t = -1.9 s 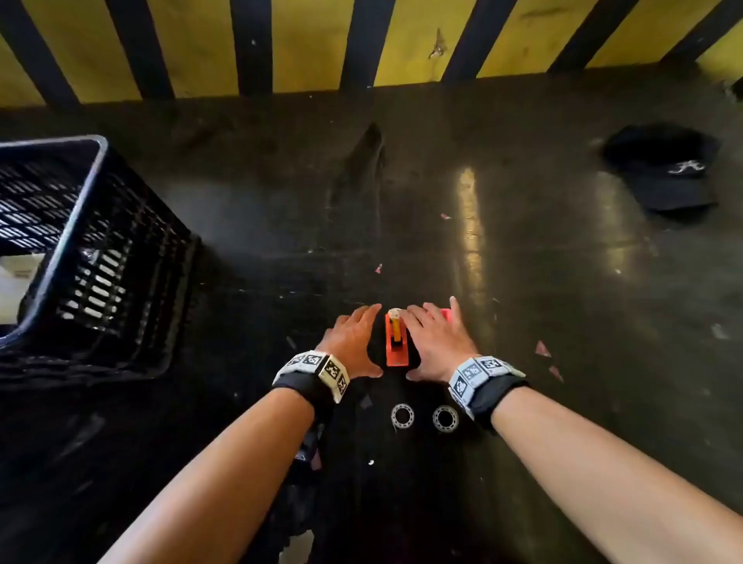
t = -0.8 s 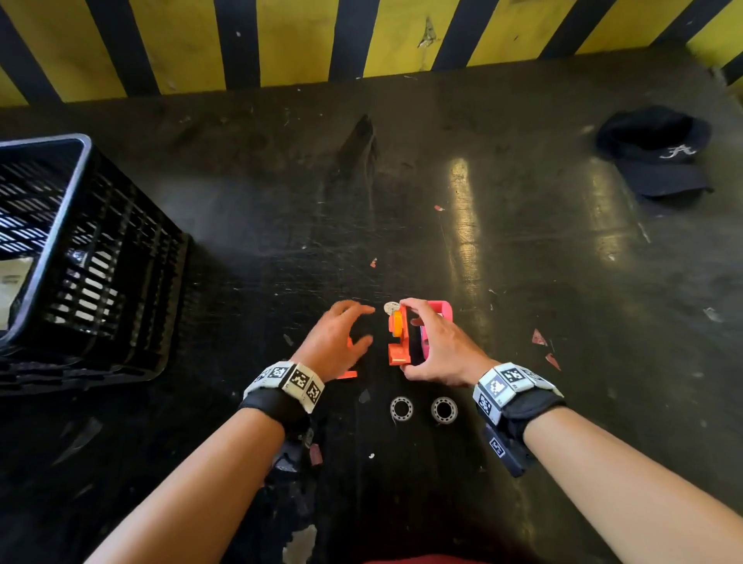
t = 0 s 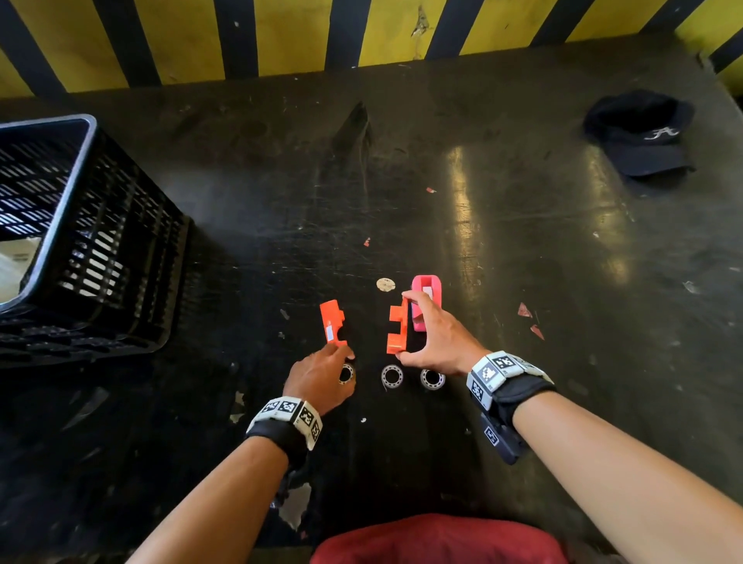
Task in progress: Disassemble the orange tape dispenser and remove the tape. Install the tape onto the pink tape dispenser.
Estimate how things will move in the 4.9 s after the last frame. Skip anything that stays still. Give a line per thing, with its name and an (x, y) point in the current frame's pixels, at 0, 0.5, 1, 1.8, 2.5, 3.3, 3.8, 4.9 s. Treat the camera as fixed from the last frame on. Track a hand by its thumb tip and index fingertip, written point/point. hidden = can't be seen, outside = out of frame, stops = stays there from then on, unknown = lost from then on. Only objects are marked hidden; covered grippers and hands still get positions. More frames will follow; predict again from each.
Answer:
orange tape dispenser half with hub: (398, 326) (421, 324) (402, 329) (396, 332) (403, 325) (402, 303) (405, 308) (402, 316)
orange tape dispenser side cover: (333, 323) (333, 323) (333, 323) (333, 323) (333, 323) (380, 292) (390, 303) (392, 315)
clear tape roll: (392, 376) (393, 367) (383, 314) (379, 319) (398, 308) (399, 287) (403, 291) (401, 298)
left hand: (356, 378)/(353, 353) (399, 381)/(394, 354) (389, 332)/(389, 299) (390, 337)/(391, 299) (365, 330)/(358, 287) (381, 315)/(381, 275) (395, 319)/(392, 277) (401, 288)/(402, 284)
right hand: (398, 357)/(404, 294) (418, 355)/(429, 291) (405, 360)/(401, 296) (396, 360)/(393, 298) (404, 348)/(399, 296) (402, 321)/(396, 276) (404, 322)/(401, 280) (404, 340)/(406, 275)

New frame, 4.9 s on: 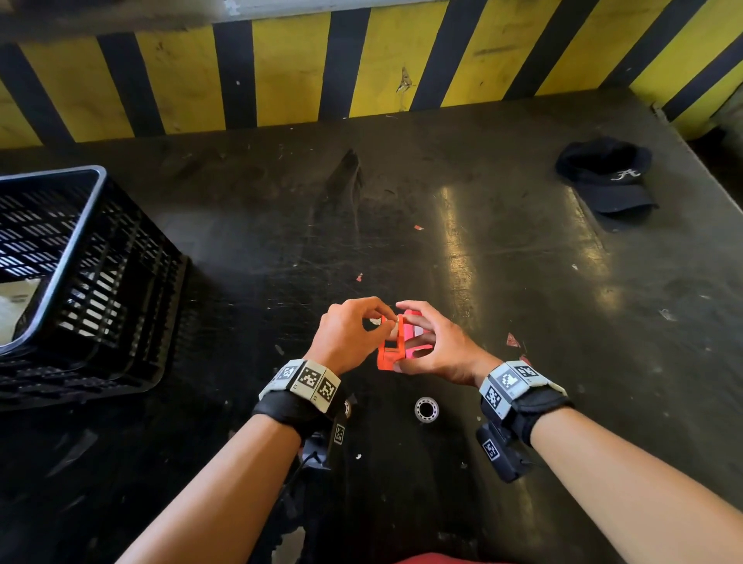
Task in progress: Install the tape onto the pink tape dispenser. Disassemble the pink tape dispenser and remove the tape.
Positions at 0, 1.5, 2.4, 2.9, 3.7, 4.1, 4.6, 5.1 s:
orange tape dispenser half with hub: (394, 349) (398, 351) (385, 334) (386, 326) stops
orange tape dispenser side cover: (383, 348) (382, 348) (373, 327) (375, 322) (376, 328) stops
clear tape roll: (392, 331) (391, 342) (380, 325) stops
clear tape roll: hidden hidden hidden (417, 329) (400, 319) (398, 335) (404, 354) (391, 379)
small clear plastic spindle: hidden hidden hidden hidden hidden hidden (411, 354) (426, 367)
left hand: (392, 321)/(393, 317) (389, 380)/(394, 313) (382, 364)/(372, 296) (398, 348)/(387, 292) (399, 333)/(399, 306) (398, 351)/(398, 325) (404, 370)/(404, 343) (395, 391)/(394, 370)
right hand: (396, 372)/(397, 309) (399, 382)/(395, 314) (392, 364)/(385, 301) (420, 366)/(421, 307) (423, 366)/(426, 297) (405, 343)/(408, 333) (406, 359)/(413, 353) (432, 369)/(437, 370)

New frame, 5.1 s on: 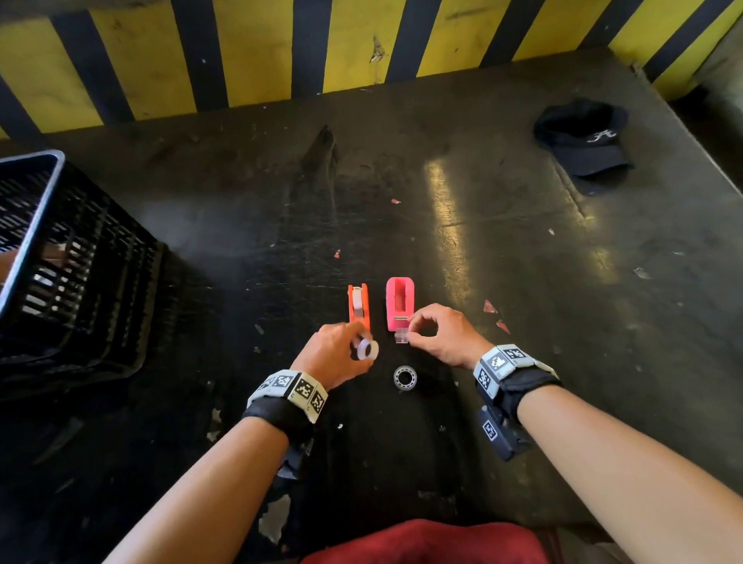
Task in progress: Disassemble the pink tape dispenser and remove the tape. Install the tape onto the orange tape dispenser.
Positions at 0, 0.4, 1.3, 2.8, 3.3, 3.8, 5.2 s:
clear tape roll: (405, 378) (405, 378) (392, 329) (386, 294) stops
clear tape roll: (367, 349) (367, 359) (366, 379) stops
small clear plastic spindle: (402, 336) (426, 352) (402, 327) hidden hidden hidden hidden
left hand: (371, 361)/(370, 340) (387, 383)/(397, 349) (392, 346)/(396, 319) (387, 306)/(385, 282) (389, 316)/(385, 283) (386, 313)/(385, 283) (371, 328)/(390, 327)
right hand: (407, 338)/(412, 338) (428, 354)/(434, 355) (403, 332)/(406, 334) (395, 343)/(390, 281) (390, 346)/(390, 277) (390, 341)/(389, 281) (386, 337)/(385, 277)

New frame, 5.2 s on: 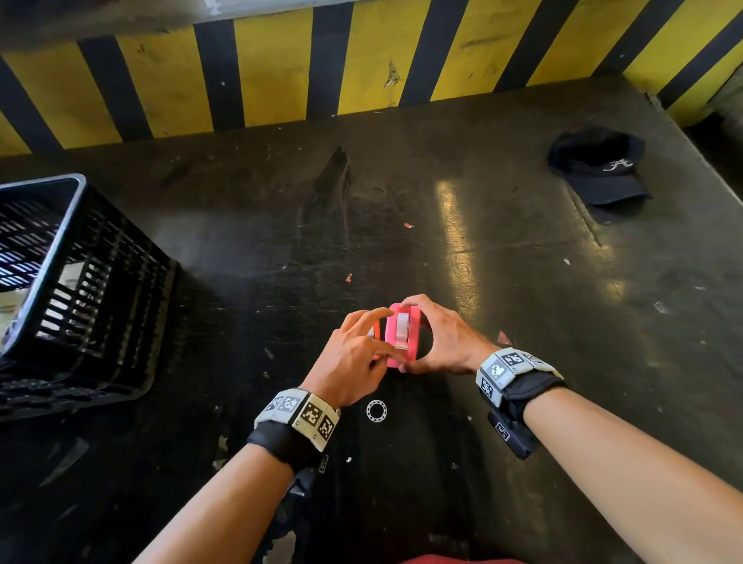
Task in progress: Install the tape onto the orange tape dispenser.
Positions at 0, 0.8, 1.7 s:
yellowish tape roll: hidden (329, 410) (302, 344)
clear tape roll: (376, 410) (376, 410) (327, 342)
left hand: (385, 361)/(403, 361) (335, 426)/(336, 386) (306, 353)/(306, 329)
right hand: (399, 371)/(399, 307) (386, 373)/(390, 322) (331, 347)/(324, 329)

